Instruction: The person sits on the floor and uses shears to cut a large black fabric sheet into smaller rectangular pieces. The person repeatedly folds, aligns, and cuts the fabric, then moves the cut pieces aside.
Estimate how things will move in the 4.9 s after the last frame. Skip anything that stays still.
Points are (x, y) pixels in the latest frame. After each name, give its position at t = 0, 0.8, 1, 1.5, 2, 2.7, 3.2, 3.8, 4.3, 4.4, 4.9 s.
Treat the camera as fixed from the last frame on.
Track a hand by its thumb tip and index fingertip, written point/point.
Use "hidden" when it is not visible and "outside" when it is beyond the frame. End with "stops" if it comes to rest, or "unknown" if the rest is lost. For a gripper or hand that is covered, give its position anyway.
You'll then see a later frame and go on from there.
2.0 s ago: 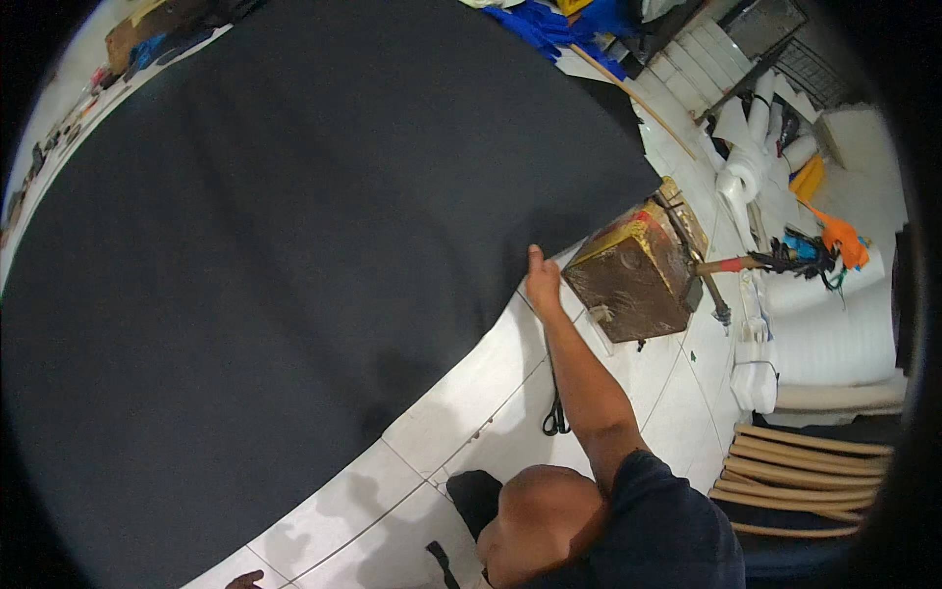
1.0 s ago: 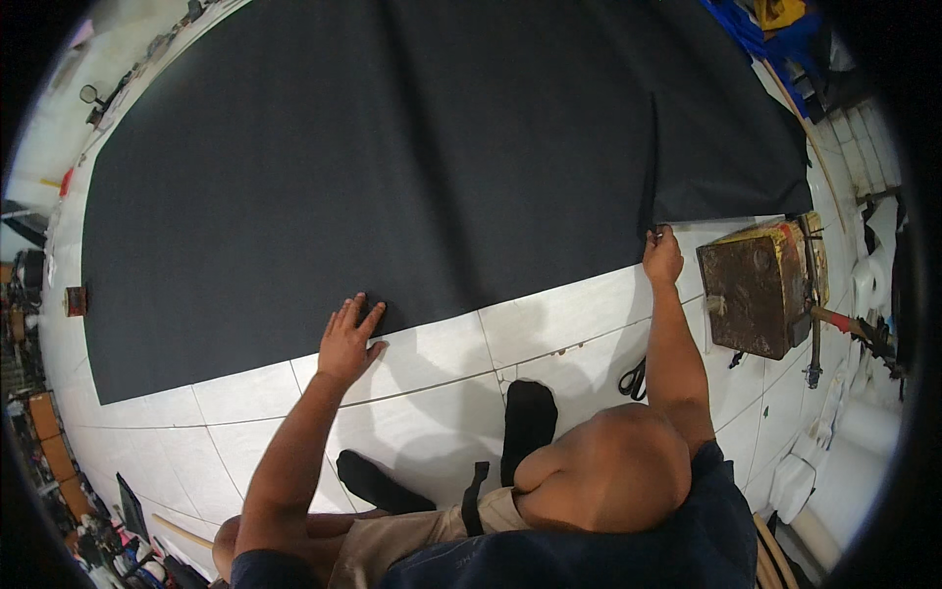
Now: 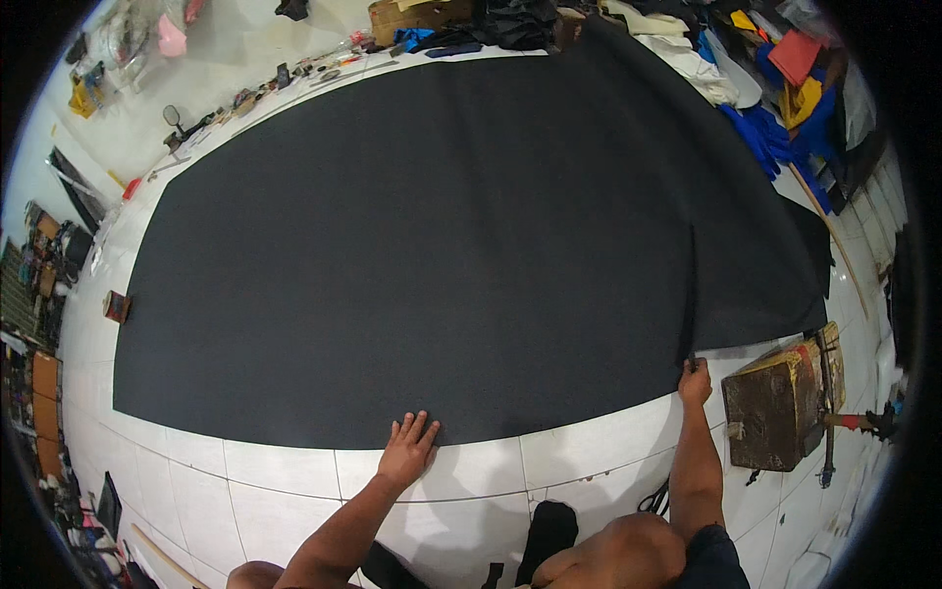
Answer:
large black fabric sheet: (456, 243) (399, 276) (399, 276) (399, 276) (399, 276) (399, 276) (497, 286) (493, 287) (492, 264) (486, 250) (479, 274)
black-handled shears: (656, 498) (656, 498) (656, 498) (656, 498) (660, 480) (536, 475) (525, 470) (523, 465) (520, 427) (515, 420) (510, 371)
left hand: (436, 449)/(436, 422) (445, 441)/(450, 416) (443, 439)/(454, 418) (472, 442)/(476, 416) (494, 442)/(501, 410) (509, 437)/(510, 423) (509, 436)/(510, 432) (507, 437)/(507, 435) (500, 447)/(505, 431) (498, 449)/(504, 429) (494, 459)/(502, 431)
right hand: (689, 361)/(698, 363) (557, 415)/(556, 391) (564, 413)/(563, 391) (661, 494)/(673, 492) (641, 509)/(649, 505) (525, 503)/(531, 515) (514, 503)/(525, 512) (512, 494)/(521, 506) (509, 454)/(520, 469) (507, 449)/(518, 465) (499, 393)/(512, 416)

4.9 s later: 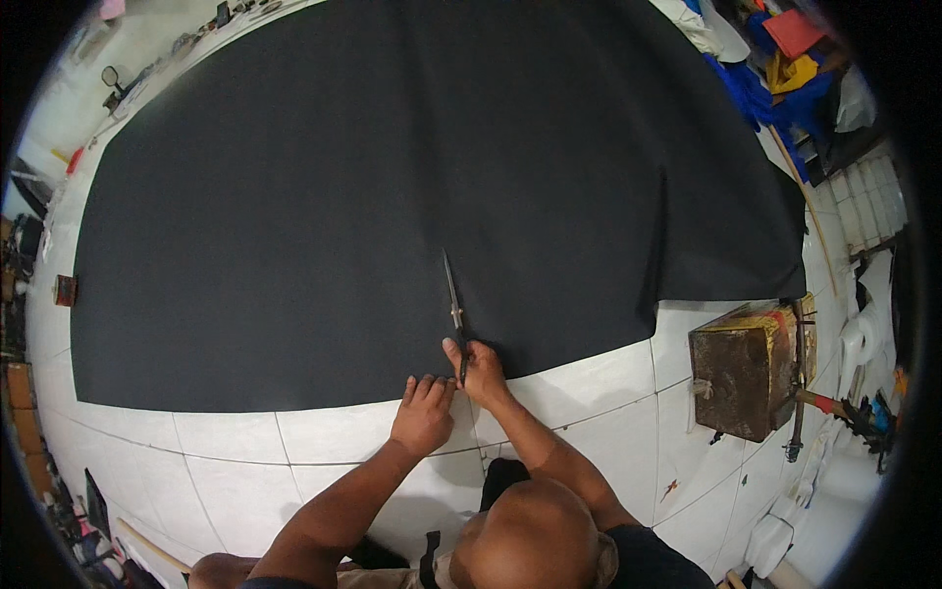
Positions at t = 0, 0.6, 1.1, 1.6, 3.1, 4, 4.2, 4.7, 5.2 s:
black-handled shears: (456, 317) (441, 222) (428, 167) (421, 130) (406, 42) (400, 10) (397, 1) outside outside
left hand: (443, 413)/(450, 383) (448, 422)/(453, 388) (450, 424)/(452, 392) (447, 396)/(448, 364) (416, 233)/(386, 209) (384, 70)/(364, 59) (383, 72)/(363, 62) (385, 78)/(364, 68) (385, 83)/(364, 73)
right hand: (445, 342)/(460, 366) (433, 259)/(449, 286) (420, 194)/(435, 220) (412, 147)/(426, 171) (400, 72)/(414, 93) (402, 73)/(413, 88) (398, 51)/(408, 65) (395, 28)/(406, 41) (393, 10)/(403, 22)

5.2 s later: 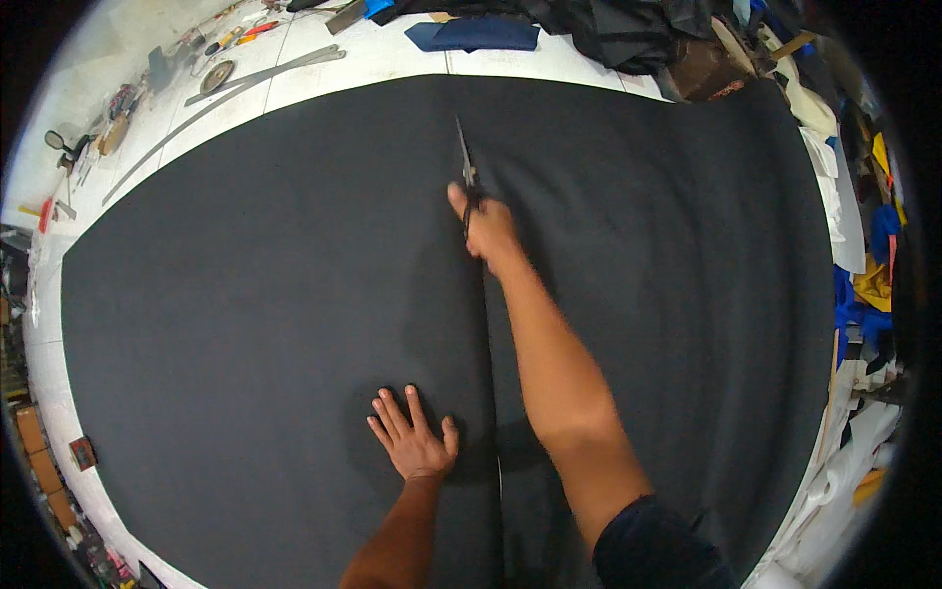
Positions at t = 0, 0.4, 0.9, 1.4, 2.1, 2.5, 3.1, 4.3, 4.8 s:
large black fabric sheet: (464, 317) (464, 317) (464, 317) (464, 317) (464, 317) (464, 317) (691, 517) hidden hidden
black-handled shears: (469, 175) (459, 111) (599, 469) (583, 569) outside outside hidden hidden hidden
left hand: (446, 419)/(408, 388) (448, 420)/(410, 389) (445, 414)/(407, 384) (414, 414)/(377, 384) outside outside outside unknown
right hand: (453, 189)/(473, 225) (443, 119)/(456, 155) (565, 469)/(590, 452) (549, 529)/(581, 523) outside outside outside unknown

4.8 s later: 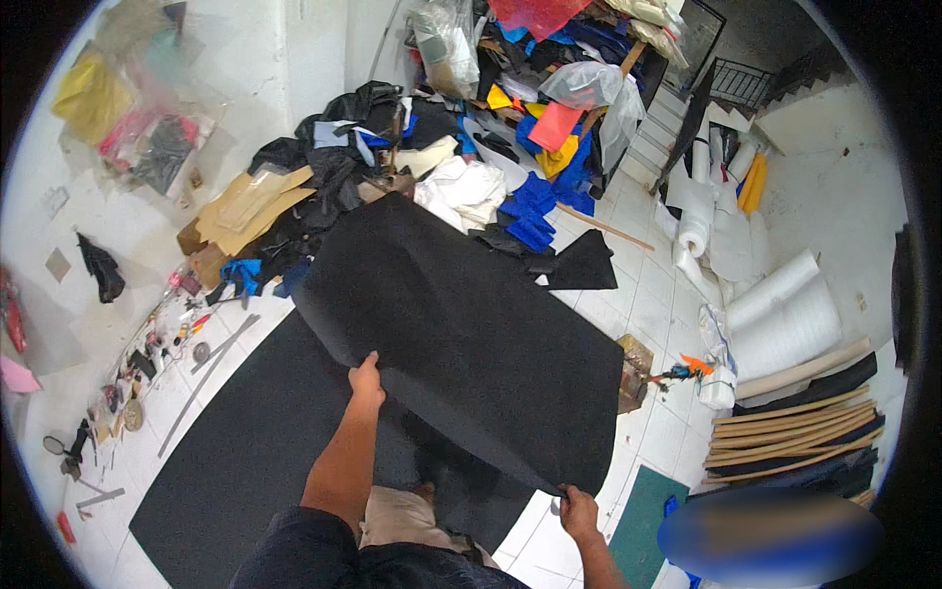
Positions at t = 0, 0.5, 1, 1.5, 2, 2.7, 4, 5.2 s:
large black fabric sheet: (464, 346) (412, 425) (352, 490) (265, 572) outside outside outside outside
left hand: (378, 353)/(371, 356) (267, 479)/(265, 479) (204, 562)/(213, 565) (156, 587)/(161, 588) unknown
right hand: (564, 501)/(563, 490) outside outside outside unknown

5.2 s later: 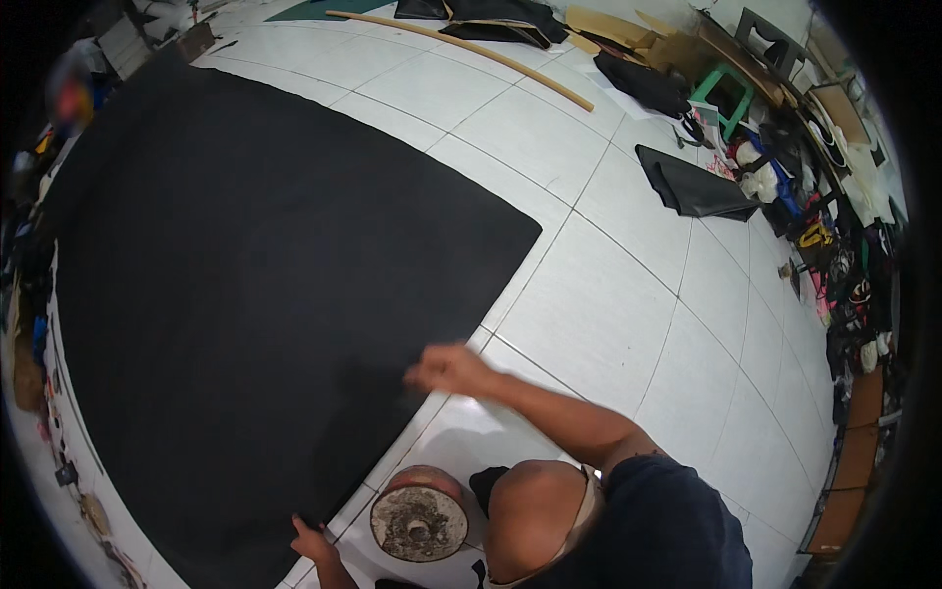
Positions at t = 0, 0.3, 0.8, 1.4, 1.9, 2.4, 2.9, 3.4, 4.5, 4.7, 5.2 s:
large black fabric sheet: (265, 280) (274, 276) (277, 282) (287, 376) (277, 376) (236, 389) (259, 308) (155, 204) stops
round red can weight: (419, 515) (419, 515) (419, 515) (419, 515) (422, 511) (394, 497) (345, 416) (332, 426) stops
left hand: (293, 511)/(304, 515) (291, 513)/(303, 517) (296, 522)/(301, 523) (297, 544)/(303, 557) (305, 542)/(307, 555) (302, 531)/(300, 548) (319, 543)/(313, 565) (296, 569)/(288, 559) (270, 3)/(263, 18) outside outside/(268, 9)
right hand: (416, 374)/(433, 369) (524, 216)/(543, 207) (513, 217)/(524, 212) (536, 200)/(547, 197) (455, 522)/(425, 503) (405, 488)/(393, 474) (345, 430)/(345, 408) (577, 479)/(590, 443) (607, 20)/(621, 38) (626, 56)/(642, 64) outside

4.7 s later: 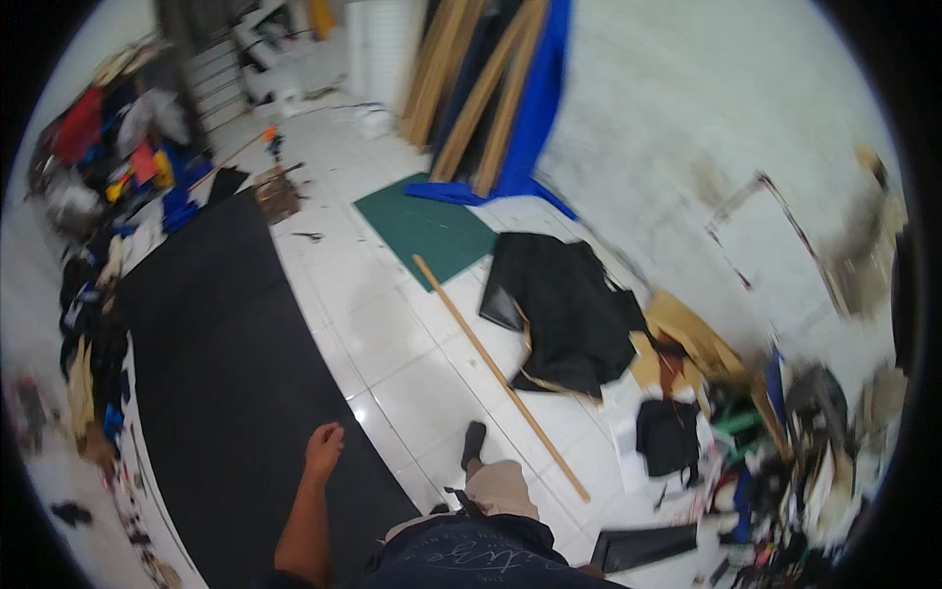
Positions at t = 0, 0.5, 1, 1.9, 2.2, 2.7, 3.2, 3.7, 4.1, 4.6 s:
large black fabric sheet: (235, 390) (235, 390) (235, 390) (235, 390) (235, 390) (235, 390) (247, 330) (243, 315) (241, 302) (225, 286)
black-handled shears: (308, 236) (308, 236) (308, 236) (304, 237) (302, 247) (298, 269) (292, 273) (295, 279) (289, 282) (281, 287)
left hand: (339, 430)/(339, 428) (340, 453)/(339, 456) (267, 287)/(269, 293) (289, 290)/(278, 292) (288, 294)/(282, 293) (285, 290)/(280, 290) (283, 285)/(280, 286) (283, 285)/(282, 285) (283, 286)/(282, 286) (291, 288)/(283, 289)
right hand: (563, 567)/(566, 577) (525, 267)/(531, 270) (340, 239)/(341, 239) (313, 245)/(313, 239) (314, 247)/(313, 247) (307, 263)/(311, 266) (300, 269)/(308, 267) (304, 275)/(312, 274) (298, 278)/(304, 275) (289, 285)/(297, 282)

